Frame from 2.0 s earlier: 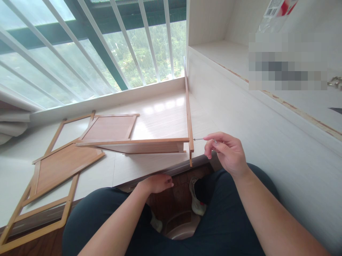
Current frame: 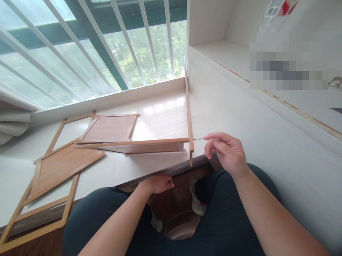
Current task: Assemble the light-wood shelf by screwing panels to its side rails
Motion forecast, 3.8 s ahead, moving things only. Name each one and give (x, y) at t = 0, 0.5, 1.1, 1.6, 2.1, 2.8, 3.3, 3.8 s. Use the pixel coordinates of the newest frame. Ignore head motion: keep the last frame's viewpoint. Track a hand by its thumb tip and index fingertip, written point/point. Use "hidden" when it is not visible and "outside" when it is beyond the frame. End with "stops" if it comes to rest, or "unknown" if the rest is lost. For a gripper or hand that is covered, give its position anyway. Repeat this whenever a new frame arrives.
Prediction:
left hand: (174, 185)/(171, 188) (173, 185)/(172, 188) (174, 182)/(174, 185) (167, 164)/(167, 171) (163, 157)/(166, 155) (166, 160)/(168, 160) stops

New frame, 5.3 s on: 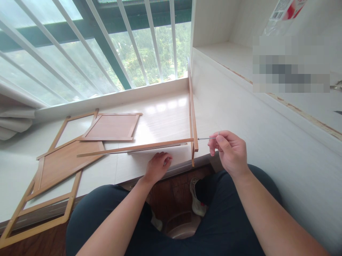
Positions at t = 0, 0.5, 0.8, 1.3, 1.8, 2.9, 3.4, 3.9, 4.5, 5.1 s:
right hand: (217, 136)/(211, 138) (216, 137)/(215, 137) (216, 137)/(215, 135) (217, 135)/(215, 136) (215, 134)/(213, 137) (214, 135)/(214, 138) (213, 135)/(215, 138) (217, 134)/(217, 138) (217, 133)/(220, 129) (218, 134)/(217, 132)

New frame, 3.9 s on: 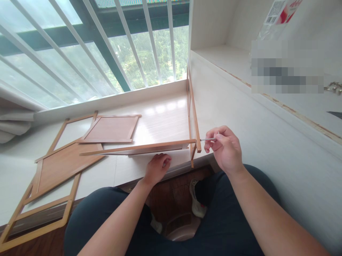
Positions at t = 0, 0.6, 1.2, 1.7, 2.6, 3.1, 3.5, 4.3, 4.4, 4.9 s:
right hand: (215, 136)/(215, 139) (215, 135)/(217, 131) (216, 135)/(215, 134) (215, 137)/(212, 136) (214, 139)/(211, 136) (214, 138)/(210, 137) (214, 138)/(210, 138) (212, 137)/(208, 143) (212, 138)/(208, 143) (211, 138)/(209, 146)

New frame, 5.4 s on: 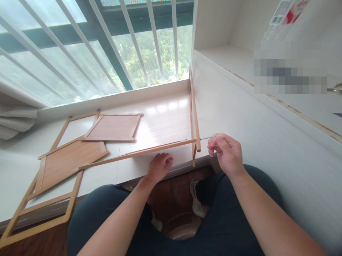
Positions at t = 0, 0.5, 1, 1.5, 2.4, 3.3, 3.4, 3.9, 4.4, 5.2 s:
small metal hex key: (209, 138) (211, 138) (212, 138) (213, 138) (215, 138) (216, 137) stops
right hand: (216, 138)/(212, 148) (218, 139)/(217, 150) (219, 139)/(217, 150) (221, 137)/(218, 144) (224, 140)/(219, 138) stops

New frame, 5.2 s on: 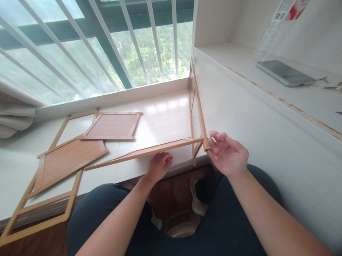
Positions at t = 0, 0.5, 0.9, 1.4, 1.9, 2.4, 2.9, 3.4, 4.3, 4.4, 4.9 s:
small metal hex key: (218, 136) (218, 136) (219, 136) (226, 136) stops

